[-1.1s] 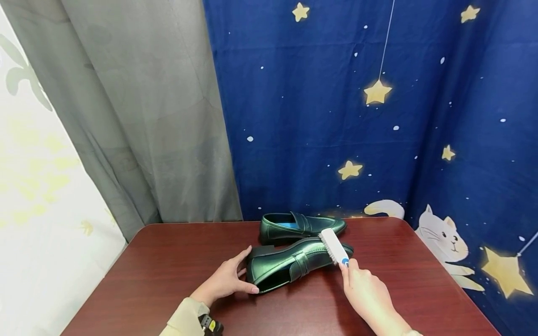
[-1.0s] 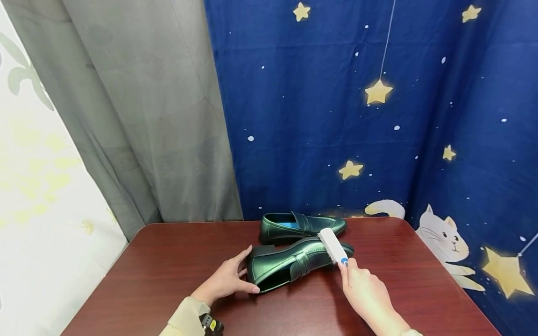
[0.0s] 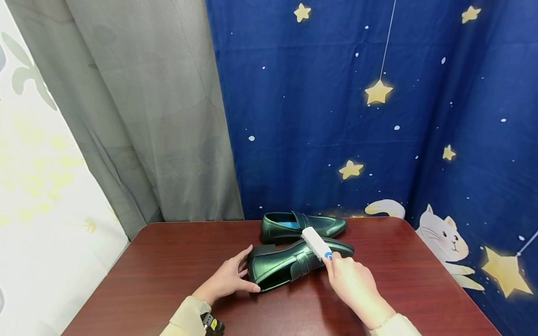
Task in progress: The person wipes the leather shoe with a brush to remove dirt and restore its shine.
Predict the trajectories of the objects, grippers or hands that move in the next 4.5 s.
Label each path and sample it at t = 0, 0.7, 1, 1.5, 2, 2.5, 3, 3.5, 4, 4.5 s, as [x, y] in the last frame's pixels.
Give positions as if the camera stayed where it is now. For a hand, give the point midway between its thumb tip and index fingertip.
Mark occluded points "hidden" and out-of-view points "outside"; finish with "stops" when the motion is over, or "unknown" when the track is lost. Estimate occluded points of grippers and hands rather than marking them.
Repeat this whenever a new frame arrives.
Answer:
white shoe brush with blue mark: [324, 251] [306, 252] [300, 253] [291, 256] [280, 261] [272, 264] [259, 271] [256, 271] [261, 269] [265, 268]
right hand: [326, 265] [309, 265] [302, 266] [293, 269] [283, 273] [275, 277] [264, 285] [258, 285] [263, 284] [266, 282]

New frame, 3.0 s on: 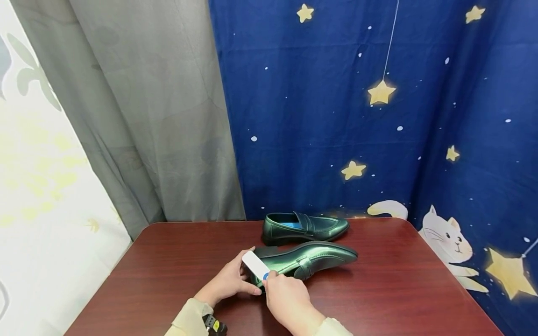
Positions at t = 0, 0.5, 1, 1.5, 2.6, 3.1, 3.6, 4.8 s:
white shoe brush with blue mark: [261, 272] [258, 271] [263, 270] [267, 268] [287, 262] [296, 259] [312, 255] [352, 262]
right hand: [266, 285] [260, 285] [265, 284] [269, 282] [291, 275] [299, 271] [314, 267] [355, 279]

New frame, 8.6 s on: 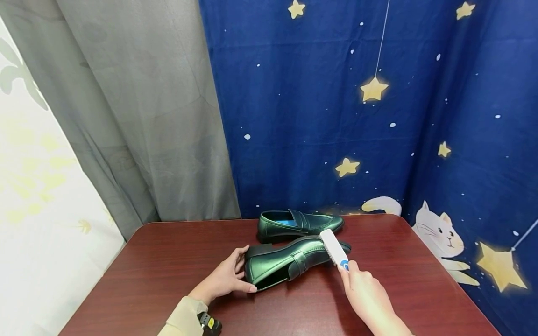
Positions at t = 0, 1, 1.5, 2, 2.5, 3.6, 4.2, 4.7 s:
white shoe brush with blue mark: [340, 257] [317, 256] [310, 255] [305, 256] [299, 258] [269, 269] [256, 276] [259, 273]
right hand: [341, 273] [319, 272] [312, 270] [307, 269] [300, 271] [271, 282] [259, 289] [262, 288]

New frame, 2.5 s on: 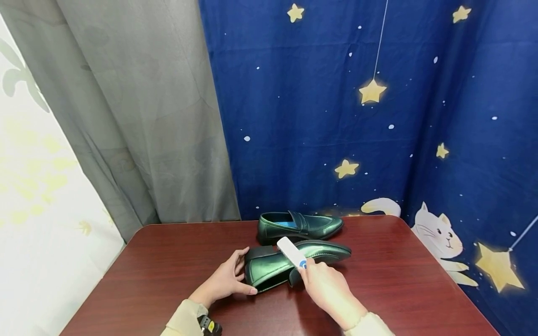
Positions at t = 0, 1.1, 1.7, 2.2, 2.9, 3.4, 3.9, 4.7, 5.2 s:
white shoe brush with blue mark: [298, 259] [269, 270] [256, 277] [259, 275] [266, 273] [275, 269] [285, 263] [301, 256] [315, 257]
right hand: [300, 272] [271, 284] [259, 291] [262, 289] [269, 285] [276, 281] [287, 275] [304, 269] [317, 269]

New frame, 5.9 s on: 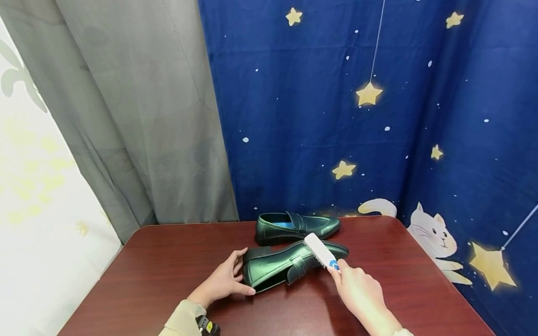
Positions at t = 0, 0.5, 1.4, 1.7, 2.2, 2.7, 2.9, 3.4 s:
white shoe brush with blue mark: [328, 259] [341, 260] [358, 266] [362, 268] [367, 270] [367, 268] [373, 266] [384, 276]
dark green leather loafer: [293, 264] hidden hidden [293, 263] [293, 263] [292, 261] [293, 259] [303, 253]
right hand: [330, 272] [344, 277] [359, 282] [363, 284] [369, 287] [369, 286] [376, 283] [387, 293]

